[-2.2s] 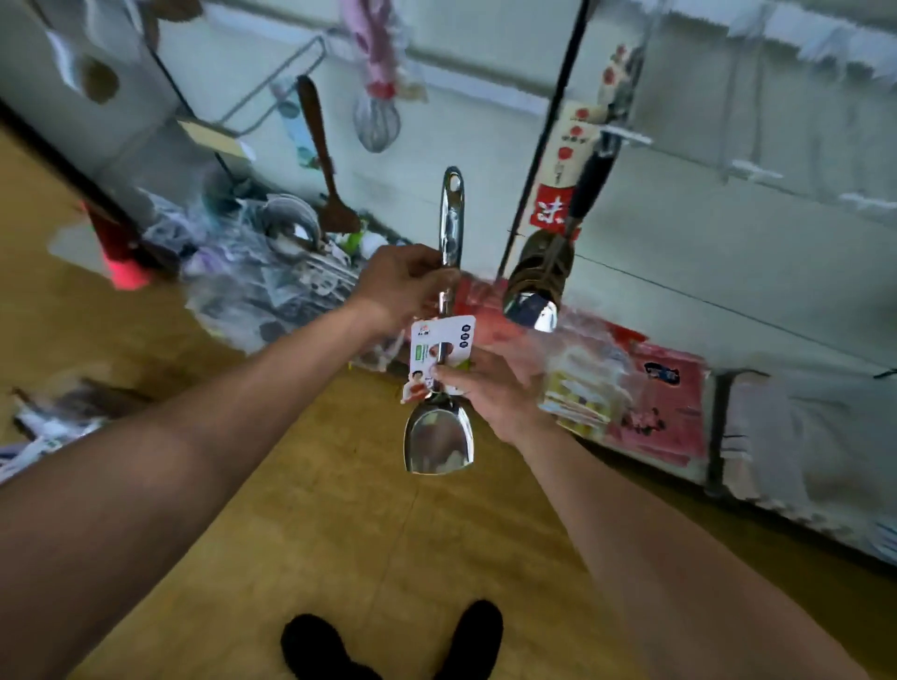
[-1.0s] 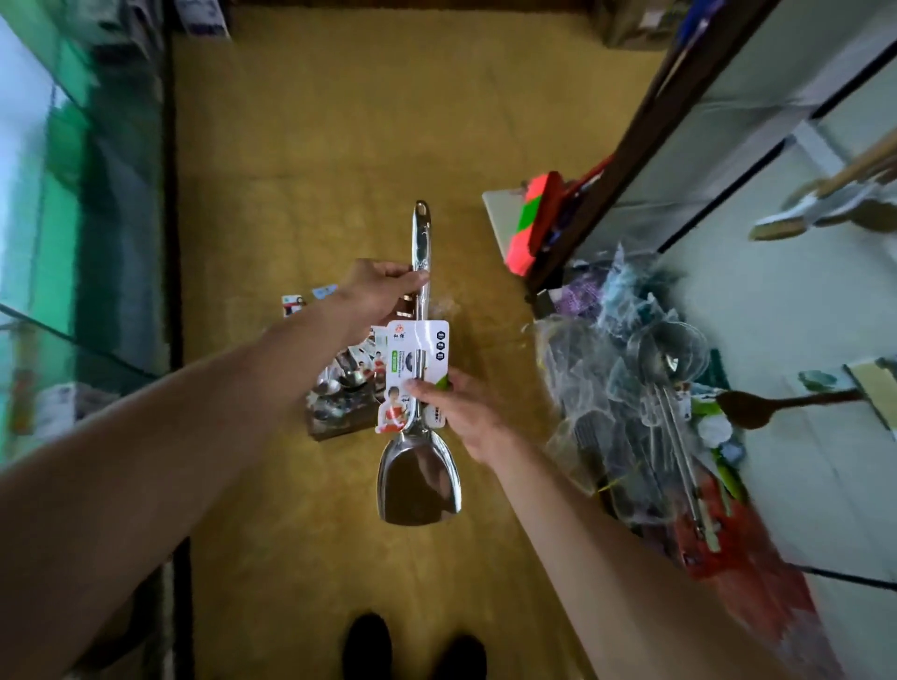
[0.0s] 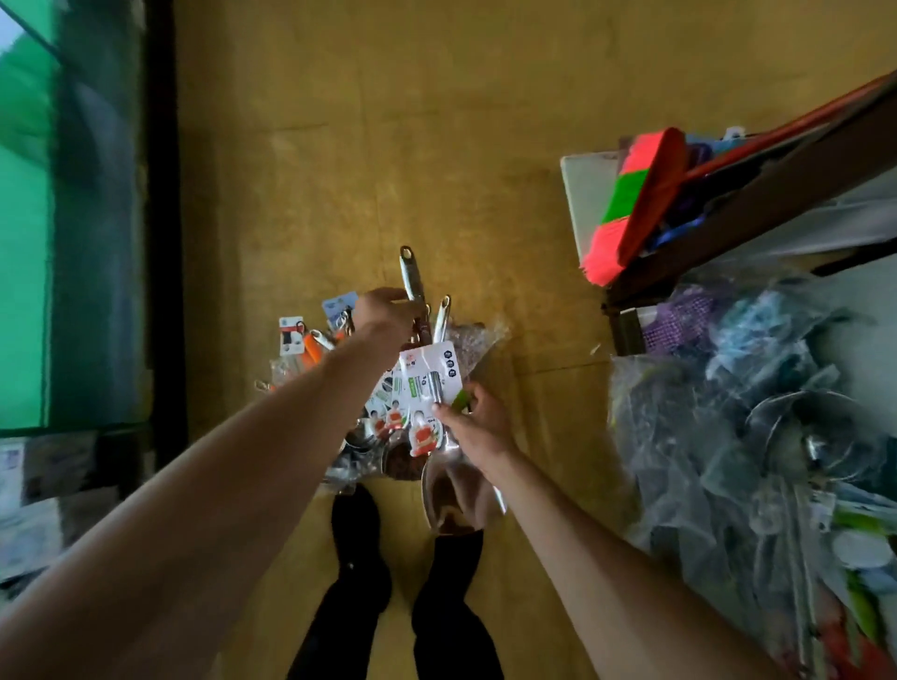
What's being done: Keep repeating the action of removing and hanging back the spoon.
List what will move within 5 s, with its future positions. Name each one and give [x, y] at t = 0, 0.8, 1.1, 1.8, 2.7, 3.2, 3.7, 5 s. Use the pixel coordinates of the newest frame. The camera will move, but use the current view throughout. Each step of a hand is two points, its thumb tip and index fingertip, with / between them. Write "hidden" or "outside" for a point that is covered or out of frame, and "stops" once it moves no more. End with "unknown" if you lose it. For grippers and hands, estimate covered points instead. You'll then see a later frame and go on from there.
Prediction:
all-steel spatula with white card: [435, 393] [393, 399] [394, 407] stops
left hand: [424, 310]/[414, 300] [353, 372]/[351, 378] [348, 388]/[348, 396] [421, 328]/[401, 285] outside/[887, 334] outside unknown
right hand: [425, 406]/[447, 394] [405, 412]/[417, 388] [405, 417]/[416, 390] [430, 337]/[456, 311] [877, 444]/outside outside outside outside

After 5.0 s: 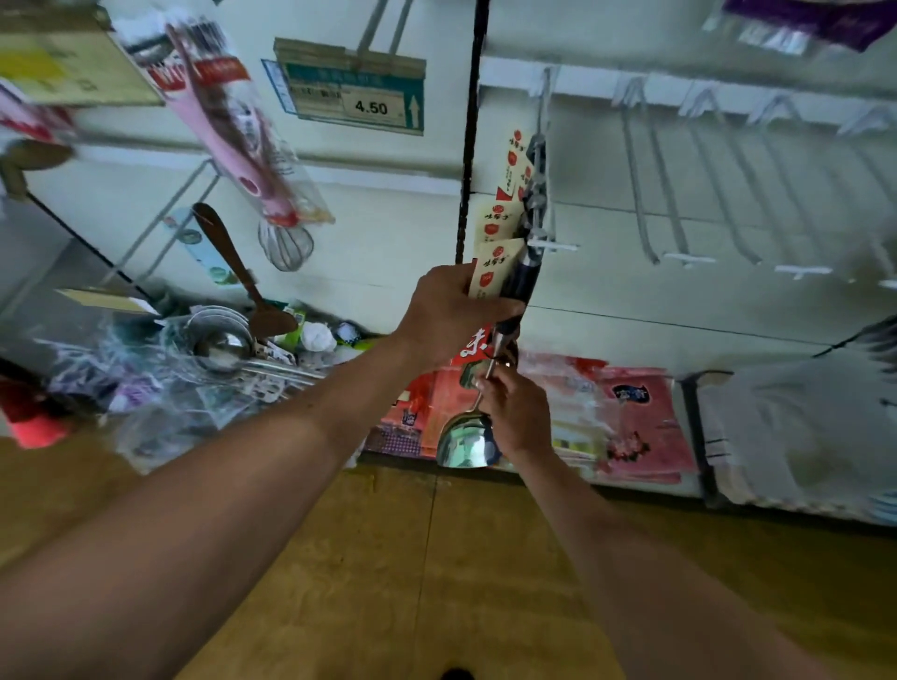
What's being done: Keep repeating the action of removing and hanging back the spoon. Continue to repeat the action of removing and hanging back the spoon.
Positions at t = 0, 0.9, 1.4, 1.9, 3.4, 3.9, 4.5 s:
black-handled steel spatula with red tag: [495, 351] [404, 433] [311, 489] [282, 512] outside outside outside
left hand: [513, 306]/[506, 299] [388, 356]/[384, 355] [290, 390]/[288, 393] [351, 365]/[315, 413] outside outside outside
right hand: [482, 376]/[481, 377] [405, 473]/[402, 466] [312, 511]/[309, 510] [284, 533]/[265, 534] outside outside outside

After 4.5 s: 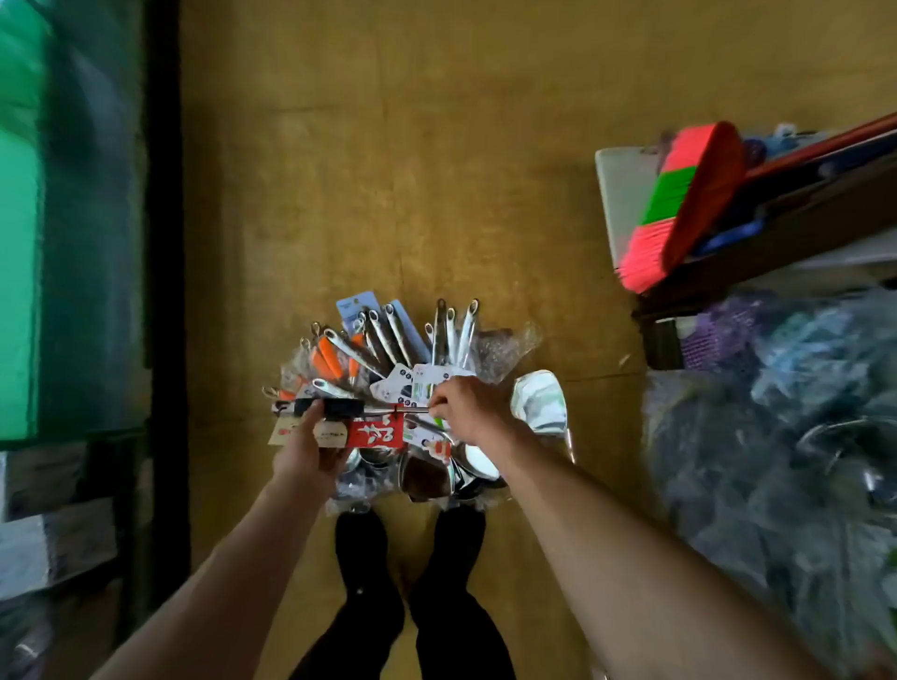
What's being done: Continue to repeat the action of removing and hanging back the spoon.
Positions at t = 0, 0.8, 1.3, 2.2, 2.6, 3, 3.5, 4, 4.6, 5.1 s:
black-handled steel spatula with red tag: [416, 409] [397, 426] [389, 427] stops
left hand: [326, 398]/[328, 414] [299, 421]/[280, 430] [401, 377]/[374, 340] outside outside unknown
right hand: [431, 408]/[432, 408] [412, 430]/[416, 414] [408, 374]/[429, 345] outside outside unknown

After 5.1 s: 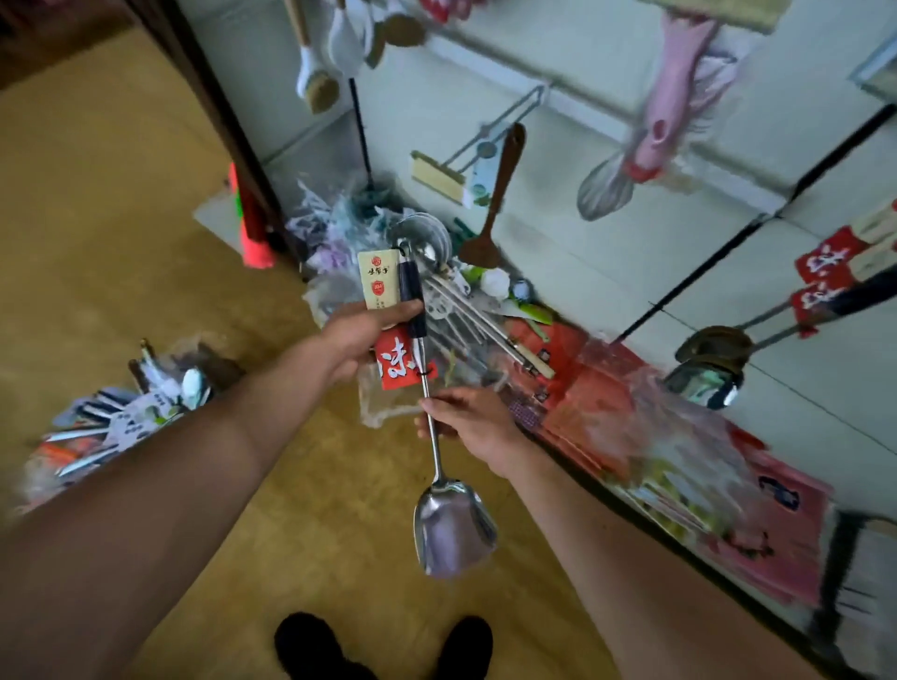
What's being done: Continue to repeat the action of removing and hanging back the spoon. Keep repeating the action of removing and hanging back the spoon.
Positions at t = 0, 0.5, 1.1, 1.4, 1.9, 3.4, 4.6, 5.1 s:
black-handled steel spatula with red tag: [426, 393] [212, 383] outside outside [34, 397] [150, 434] [3, 353] hidden
left hand: [423, 310]/[411, 314] [194, 296]/[198, 303] outside/[8, 365] outside outside [28, 419]/[34, 427] [174, 210]/[195, 191] [517, 336]/[534, 275]
right hand: [423, 406]/[418, 405] [213, 392]/[214, 396] [6, 457]/outside outside [31, 401]/[47, 406] [148, 428]/[160, 420] [187, 213]/[235, 193] [531, 356]/[590, 346]

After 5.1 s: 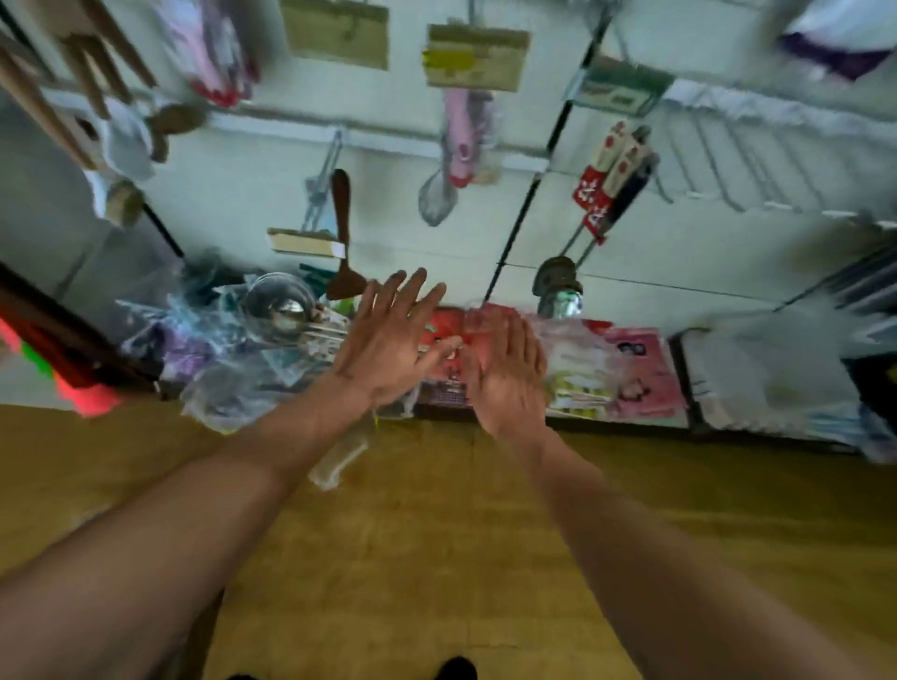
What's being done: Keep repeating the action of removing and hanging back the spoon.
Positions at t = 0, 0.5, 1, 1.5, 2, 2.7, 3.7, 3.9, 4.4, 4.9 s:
black-handled steel spatula with red tag: [596, 241] [596, 241] [599, 235] [582, 247] [582, 278] [589, 310] [438, 385] [393, 403] [224, 472] outside
left hand: [459, 336]/[438, 287] [621, 271]/[598, 218] [636, 212]/[608, 174] [642, 209]/[605, 194] [632, 233]/[616, 227] [640, 257]/[634, 249] [390, 304]/[410, 308] [328, 322]/[359, 325] [23, 433]/[127, 417] outside
right hand: [467, 345]/[497, 317] [614, 311]/[646, 285] [585, 259]/[609, 247] [576, 250]/[570, 258] [581, 282]/[573, 285] [588, 322]/[585, 322] [451, 395]/[446, 395] [400, 418]/[397, 420] [205, 497]/[213, 495] outside

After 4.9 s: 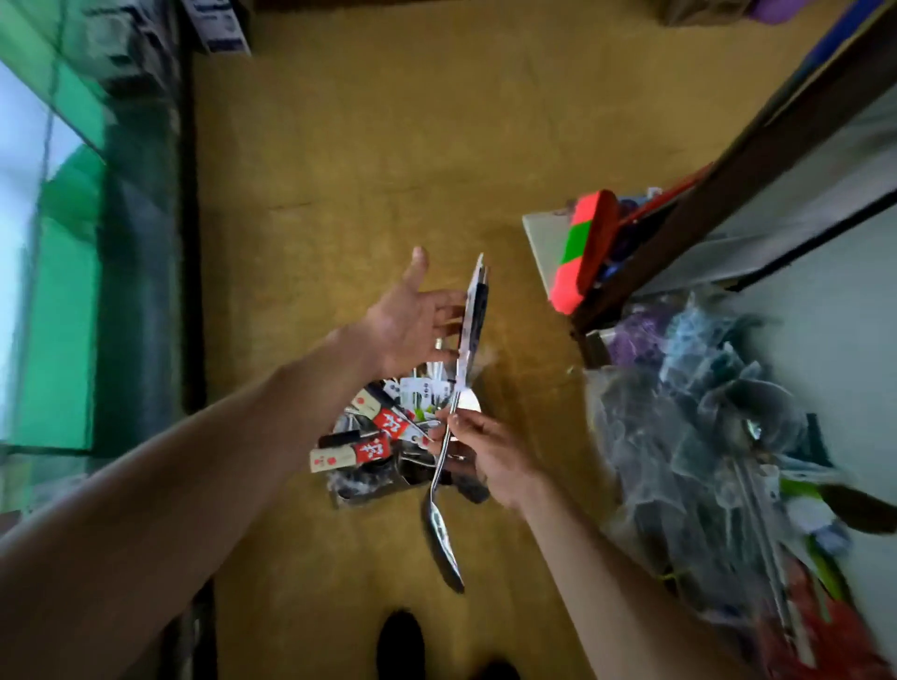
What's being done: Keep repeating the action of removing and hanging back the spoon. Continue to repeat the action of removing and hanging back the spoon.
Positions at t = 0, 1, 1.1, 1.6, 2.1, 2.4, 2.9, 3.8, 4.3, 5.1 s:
black-handled steel spatula with red tag: [451, 416] [406, 406] [398, 412] [388, 433] [388, 436] [388, 436] [388, 436] hidden hidden hidden
left hand: [419, 249]/[463, 299] [372, 348]/[362, 358] [360, 364]/[353, 374] [342, 387]/[330, 407] [350, 351]/[331, 348] [405, 307]/[387, 287] [550, 280]/[541, 238] outside outside outside
right hand: [447, 420]/[434, 420] [406, 399]/[410, 404] [401, 407]/[404, 410] [394, 417]/[393, 421] [392, 395]/[399, 382] [430, 328]/[449, 315] [583, 309]/[611, 303] outside outside outside

